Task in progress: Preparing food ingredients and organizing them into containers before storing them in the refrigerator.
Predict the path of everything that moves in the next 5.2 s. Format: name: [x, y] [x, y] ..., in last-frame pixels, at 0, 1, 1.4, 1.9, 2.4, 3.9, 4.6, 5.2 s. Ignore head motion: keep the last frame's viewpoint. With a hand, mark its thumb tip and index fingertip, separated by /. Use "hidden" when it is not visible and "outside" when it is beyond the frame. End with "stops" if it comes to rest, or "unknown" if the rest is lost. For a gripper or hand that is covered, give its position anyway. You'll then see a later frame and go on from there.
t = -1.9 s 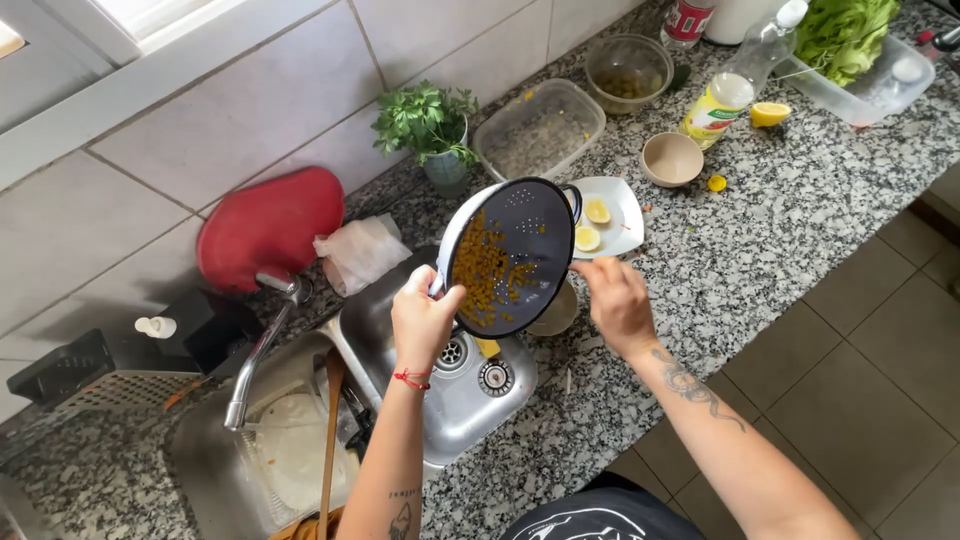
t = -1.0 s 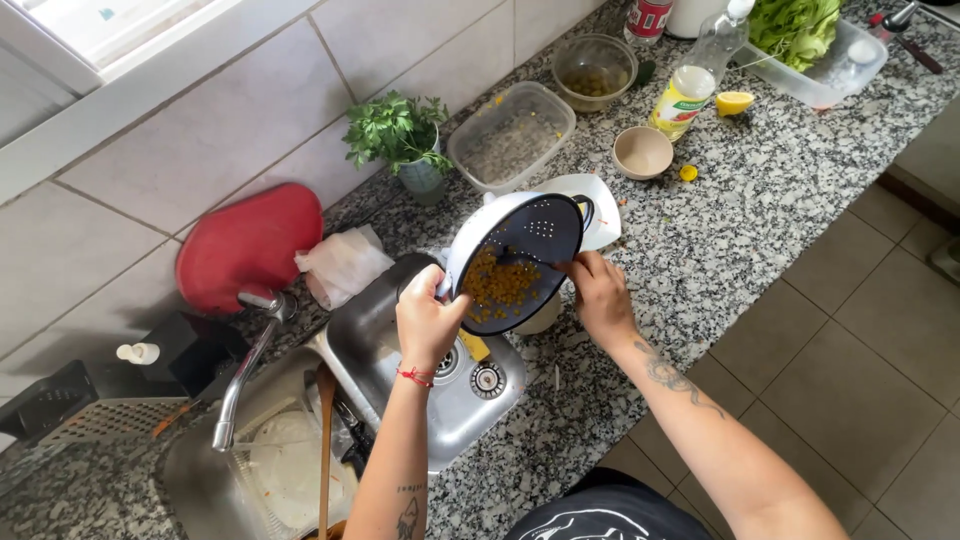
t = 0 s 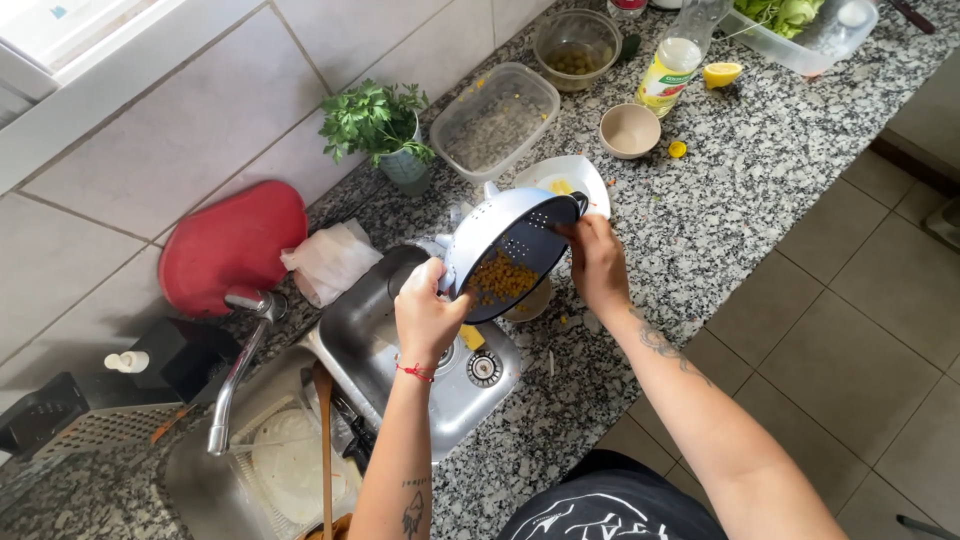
light blue colander: [509, 253] [510, 244] [512, 244] [518, 244] [519, 240] [526, 244] [528, 247] [526, 239]
spoon with wooden handle: [549, 229] [550, 216] [540, 257] [549, 260] [552, 264] [522, 320] [542, 286] [558, 258]
left hand: [467, 293]/[446, 287] [467, 284]/[447, 279] [467, 285]/[446, 280] [472, 288]/[454, 282] [478, 286]/[458, 278] [507, 284]/[460, 280] [498, 283]/[454, 273] [503, 289]/[457, 278]
right hand: [572, 235]/[560, 231] [565, 223]/[553, 218] [576, 258]/[558, 256] [590, 268]/[572, 265] [591, 272]/[572, 269] [536, 333]/[525, 333] [561, 246]/[544, 244] [587, 256]/[568, 260]

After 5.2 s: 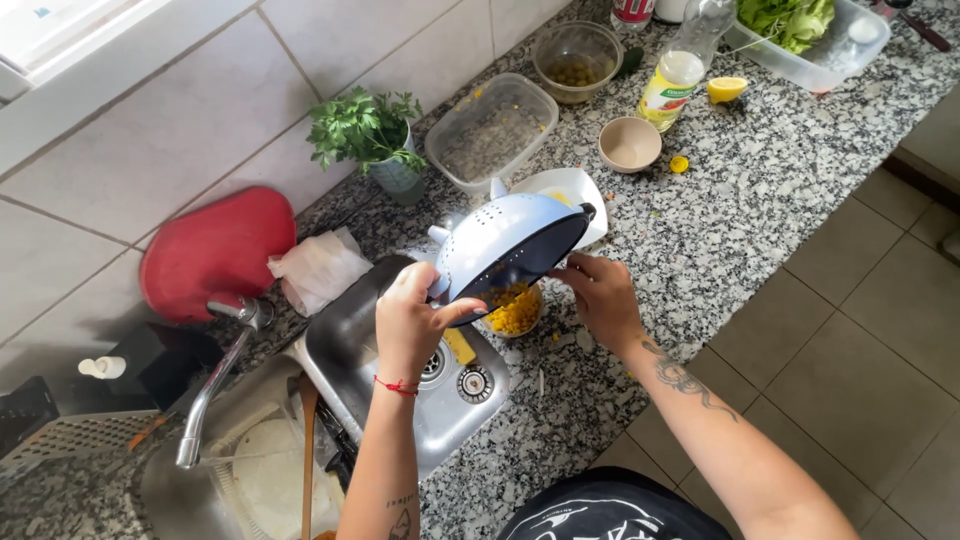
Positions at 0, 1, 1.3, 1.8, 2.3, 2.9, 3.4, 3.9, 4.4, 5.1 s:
light blue colander: [509, 253] [505, 258] [499, 255] [502, 260] [470, 271] [481, 271] [483, 279] [491, 279] [498, 266] [459, 291]
spoon with wooden handle: [543, 274] [542, 291] [542, 296] [548, 281] [551, 292] [498, 247] [510, 276] [525, 272] [539, 285] [553, 299]
left hand: [483, 306]/[435, 293] [487, 314]/[440, 299] [488, 313]/[441, 299] [490, 315]/[442, 300] [450, 302]/[412, 313] [420, 285]/[412, 313] [446, 298]/[421, 313] [465, 302]/[430, 309] [482, 311]/[441, 306] [459, 337]/[413, 349]
right hand: [573, 273]/[553, 276] [559, 261]/[545, 257] [568, 295]/[552, 293] [577, 288]/[559, 287] [585, 297]/[567, 292] [534, 255]/[521, 259] [541, 274]/[523, 281] [559, 275]/[538, 276] [558, 281]/[547, 285] [584, 300]/[573, 304]

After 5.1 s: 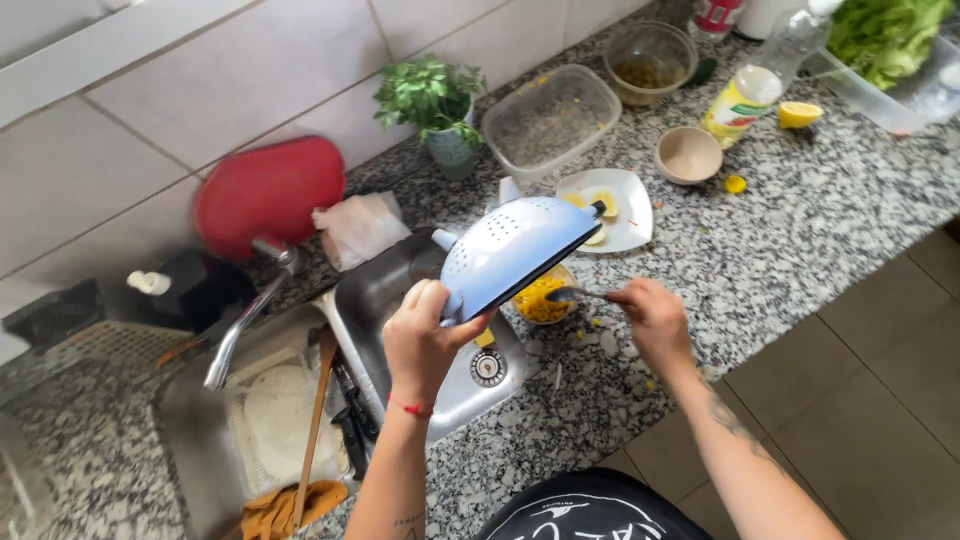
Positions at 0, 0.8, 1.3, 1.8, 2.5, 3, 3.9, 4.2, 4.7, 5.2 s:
light blue colander: [516, 255] [404, 363] [420, 355] [430, 348] [441, 350] [446, 353] [513, 293] stops
spoon with wooden handle: [585, 294] [437, 370] [473, 336] [473, 336] [473, 336] [473, 336] [473, 336] hidden hidden hidden
small beige bowl for corn: [543, 295] [543, 295] [543, 295] [543, 295] [543, 295] [543, 299] [857, 191] stops
left hand: [493, 310]/[447, 313] [358, 377]/[354, 403] [374, 356]/[366, 390] [391, 372]/[394, 397] [405, 366]/[392, 407] [396, 381]/[393, 401] [576, 322]/[569, 326] [658, 283]/[652, 287] [703, 262]/[700, 264] [945, 74]/[939, 70]
right hand: [618, 299]/[607, 301] [470, 384]/[453, 361] [580, 346]/[573, 341] [575, 312]/[569, 302] [610, 353]/[602, 349] [578, 302]/[578, 285] [899, 199]/[896, 190] [935, 197]/[951, 173] [899, 351]/[886, 362] outside

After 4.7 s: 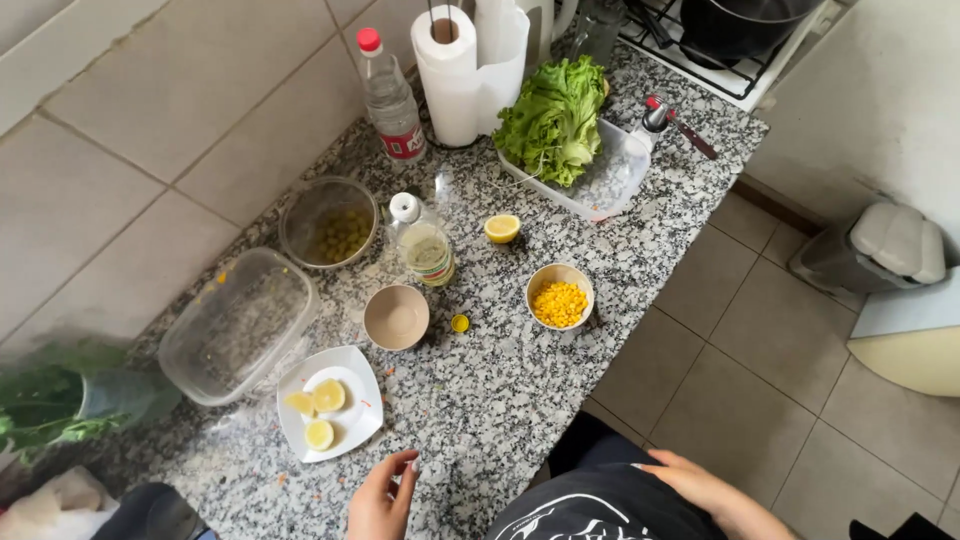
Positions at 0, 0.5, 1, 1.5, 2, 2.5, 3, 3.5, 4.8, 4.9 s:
squeezed lemon half: hidden [602, 77] [602, 77] [602, 77] [613, 66] [616, 103] stops
cucumber piece: [405, 206] [405, 206] [405, 206] [405, 206] [405, 206] [405, 206] [408, 201] [561, 233] [608, 224] [604, 244]
thin pale stem scrap: hidden hidden [579, 106] [571, 176] [557, 253] hidden hidden hidden [550, 359] [560, 353]
left hand: [415, 467]/[420, 460] [565, 220]/[563, 211] [579, 110]/[587, 116] [545, 153]/[560, 178] [535, 238]/[547, 262] [517, 270]/[528, 281] [510, 369]/[520, 381] [524, 307]/[537, 321] [542, 349]/[550, 347] [547, 347]/[552, 344]
right hand: [639, 462]/[645, 455] [654, 187]/[647, 176] [571, 154]/[579, 109] [617, 81]/[591, 60] [621, 69]/[605, 51] [514, 95]/[496, 83] [426, 201]/[400, 187] [571, 234]/[548, 213] [639, 216]/[609, 205] [617, 244]/[601, 223]

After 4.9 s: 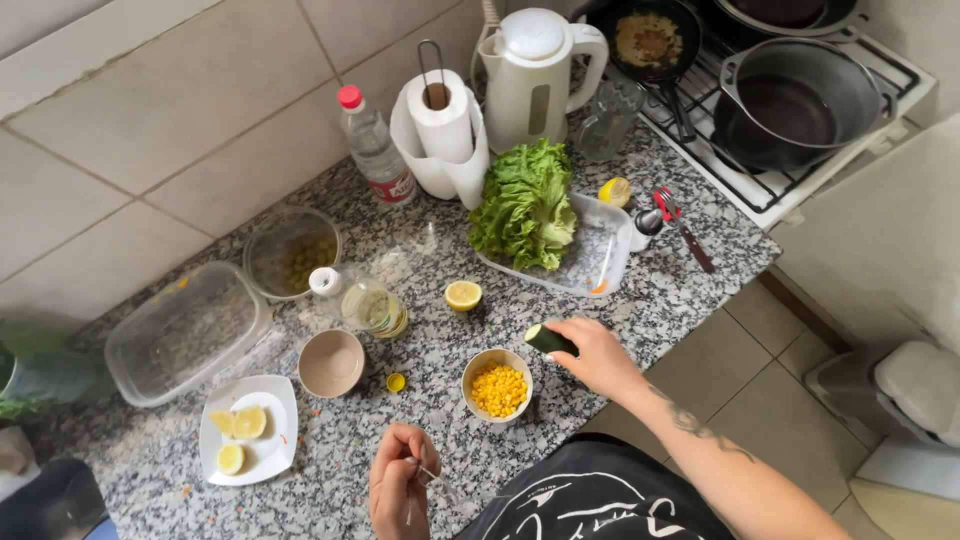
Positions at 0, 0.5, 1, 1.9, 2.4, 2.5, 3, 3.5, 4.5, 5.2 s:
small beige bowl for corn: [497, 386] [497, 386] [497, 386] [497, 386] [497, 386] [497, 386] [497, 386] [497, 386] [470, 393] outside
thin pale stem scrap: [425, 471] [645, 429] outside hidden hidden hidden hidden hidden hidden hidden
left hand: [414, 460]/[420, 459] [647, 406]/[654, 408] outside outside outside outside [895, 448]/[858, 454] outside outside outside
right hand: [551, 353]/[544, 324] [646, 417]/[614, 393] outside outside outside outside outside [955, 460]/[932, 444] [479, 458]/[446, 399] outside

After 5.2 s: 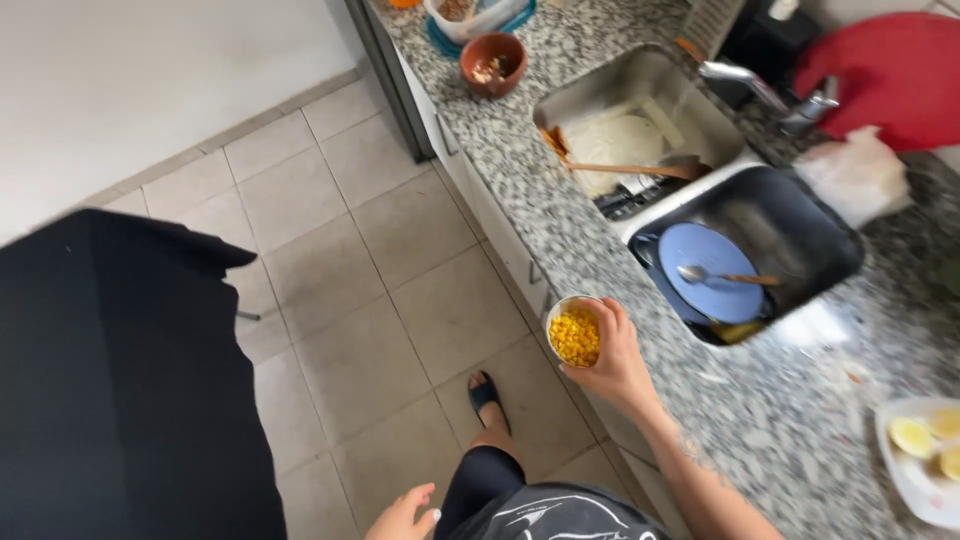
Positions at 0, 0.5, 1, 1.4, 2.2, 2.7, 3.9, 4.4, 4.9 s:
small beige bowl for corn: [578, 333] [556, 163] [585, 45] [594, 48] stops
spoon with light wooden handle: hidden [476, 11] [476, 11] [479, 11] [485, 36] [488, 44] [548, 58] stops
plastic container of lentils: [473, 12] [473, 12] [473, 12] [473, 12] [487, 5] [495, 13] outside hidden hidden
chrome faucet handle: [814, 102] [814, 102] [814, 102] [814, 102] [814, 102] [814, 102] [814, 102] [838, 75] [842, 62]
left hand: [436, 516]/[432, 489] [349, 315]/[352, 303] [352, 124]/[361, 123] [396, 13]/[411, 18] outside outside outside unknown
right hand: [567, 376]/[581, 310] [523, 165]/[555, 115] [543, 21]/outside outside/[472, 2] [467, 10]/[470, 15] [468, 20]/[470, 22] [554, 79]/[571, 66] [798, 126]/[844, 85] [714, 188]/[737, 150]

